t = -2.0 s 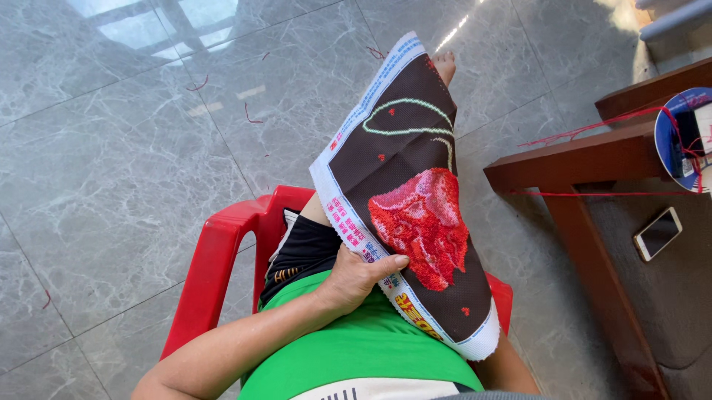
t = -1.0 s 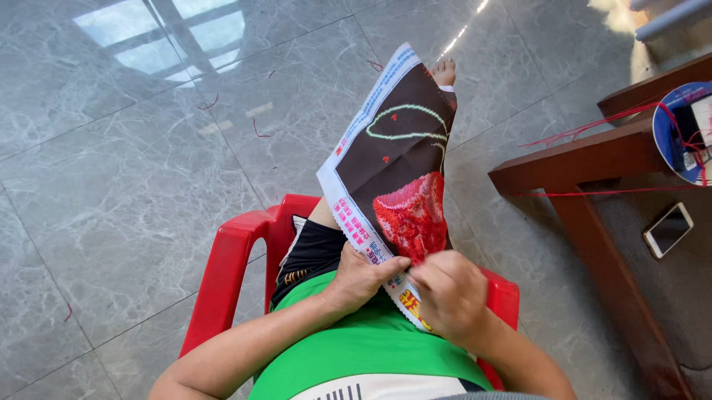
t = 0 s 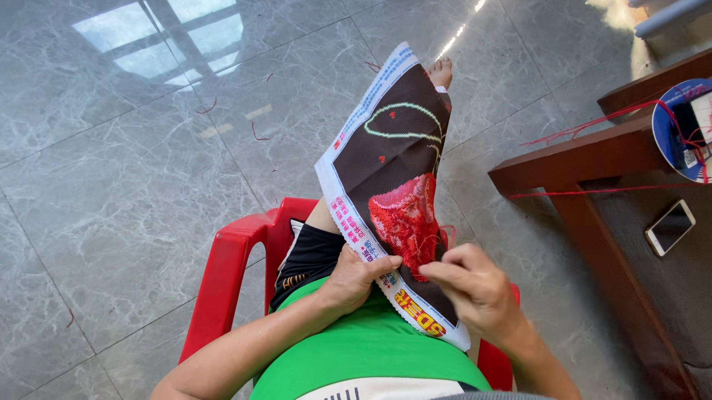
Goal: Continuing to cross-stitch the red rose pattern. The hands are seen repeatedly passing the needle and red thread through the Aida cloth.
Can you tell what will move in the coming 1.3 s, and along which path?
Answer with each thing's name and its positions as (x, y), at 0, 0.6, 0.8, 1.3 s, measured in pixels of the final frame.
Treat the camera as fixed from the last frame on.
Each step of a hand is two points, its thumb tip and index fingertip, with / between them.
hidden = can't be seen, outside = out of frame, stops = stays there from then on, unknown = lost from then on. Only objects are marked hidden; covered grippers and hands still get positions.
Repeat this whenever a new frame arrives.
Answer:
needle with red thread: (424, 267) (414, 256) stops
right hand: (439, 276)/(423, 269) (430, 263)/(416, 253) (431, 263)/(417, 254) (436, 261)/(416, 254)

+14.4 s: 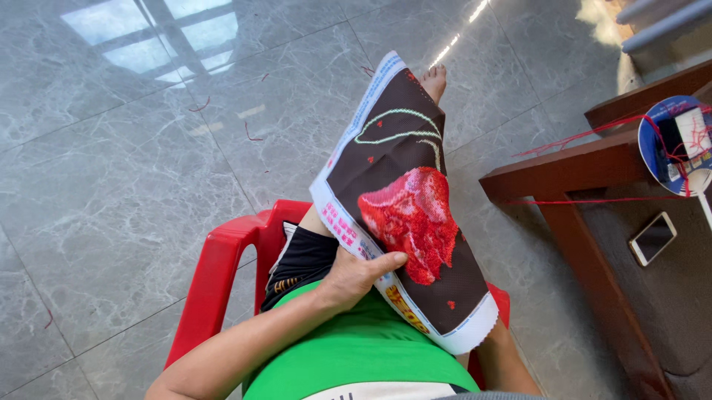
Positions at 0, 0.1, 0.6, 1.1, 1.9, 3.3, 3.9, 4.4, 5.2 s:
cross-stitch cloth with red rose: (400, 202) (397, 202) (367, 186) (359, 184) (369, 191) (365, 186) stops
needle with red thread: hidden hidden (342, 218) (342, 212) (504, 171) (345, 227) (354, 228) stops
left hand: (409, 254)/(400, 227) (397, 245)/(385, 212) (336, 220)/(336, 199) (338, 236)/(325, 218) (341, 237)/(339, 218) (339, 231)/(347, 213) (343, 232)/(345, 215) (343, 232)/(345, 217) (353, 234)/(353, 213)

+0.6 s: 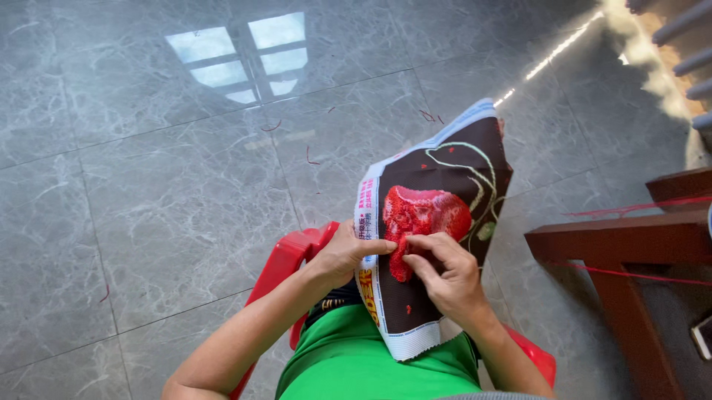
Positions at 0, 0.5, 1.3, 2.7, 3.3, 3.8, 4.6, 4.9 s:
needle with red thread: (405, 247) (406, 240) (578, 228) (404, 255) (413, 258) (412, 256) (417, 257) (413, 265)
left hand: (396, 247)/(396, 228) (395, 263)/(383, 244) (396, 264)/(395, 246) (398, 258)/(405, 242) (401, 259)/(403, 244) (402, 259)/(404, 246) (410, 263)/(412, 244) (410, 267)/(415, 245)
right hand: (408, 257)/(408, 242) (409, 235)/(409, 240) (649, 229)/(636, 237) (415, 270)/(408, 255) (424, 271)/(416, 256) (425, 266)/(415, 256) (424, 249)/(411, 254) (420, 259)/(415, 262)

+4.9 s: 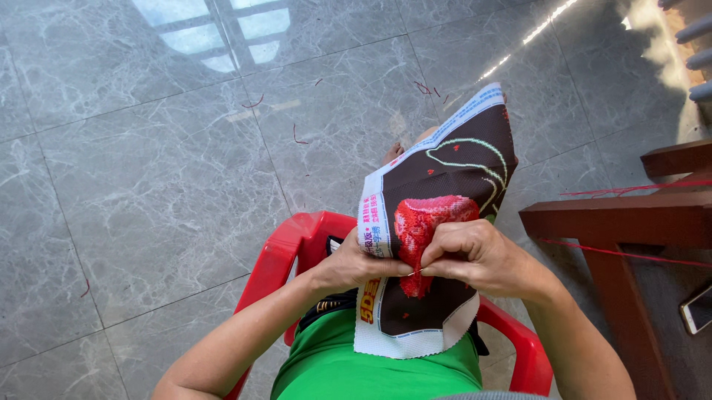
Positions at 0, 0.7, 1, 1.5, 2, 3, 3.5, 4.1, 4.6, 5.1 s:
needle with red thread: (416, 272) (409, 262) (403, 274) (393, 261) (359, 317) (486, 158) (420, 268) stops
left hand: (411, 272)/(416, 247) (406, 247)/(407, 236) (405, 250)/(407, 237) (398, 249)/(401, 237) (399, 246)/(401, 232) (401, 268)/(398, 244) (403, 275)/(407, 251) (403, 277)/(407, 251) (404, 278)/(408, 253) (400, 268)/(407, 246)
right hand: (423, 266)/(418, 268) (417, 265)/(421, 258) (415, 275)/(407, 266) (404, 269)/(396, 259) (317, 367)/(314, 363) (507, 151)/(496, 144) (428, 281)/(424, 267) (422, 286)/(417, 271) (427, 285)/(417, 271) (427, 279)/(418, 268)

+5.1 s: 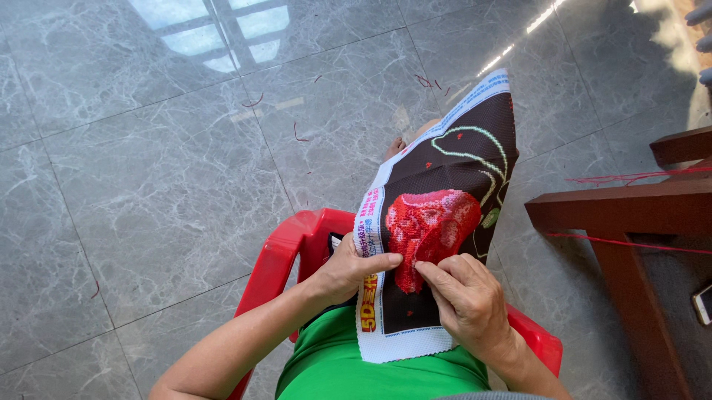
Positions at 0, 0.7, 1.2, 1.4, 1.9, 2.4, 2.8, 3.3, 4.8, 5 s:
cross-stitch cloth with red rose: (432, 218) (430, 219) (430, 218) (431, 219) (432, 220) (434, 221) (434, 221) (439, 223) (452, 222) (453, 222)
needle with red thread: (415, 262) (410, 262) (404, 279) (414, 274) (417, 271) (420, 274) (421, 276) (426, 279) (454, 290) (456, 292)
left hand: (401, 261)/(407, 240) (402, 273)/(406, 243) (407, 271)/(411, 244) (408, 275)/(411, 247) (405, 272)/(407, 245) (406, 270)/(408, 250) (407, 271)/(411, 250) (416, 276)/(414, 247) (440, 283)/(434, 247) (431, 270)/(437, 251)
right hand: (428, 272)/(418, 261) (420, 274)/(415, 259) (419, 290)/(410, 277) (422, 286)/(419, 273) (424, 283)/(420, 269) (427, 285)/(422, 272) (428, 288)/(423, 274) (433, 290)/(430, 280) (456, 296)/(460, 289) (457, 296)/(464, 288)

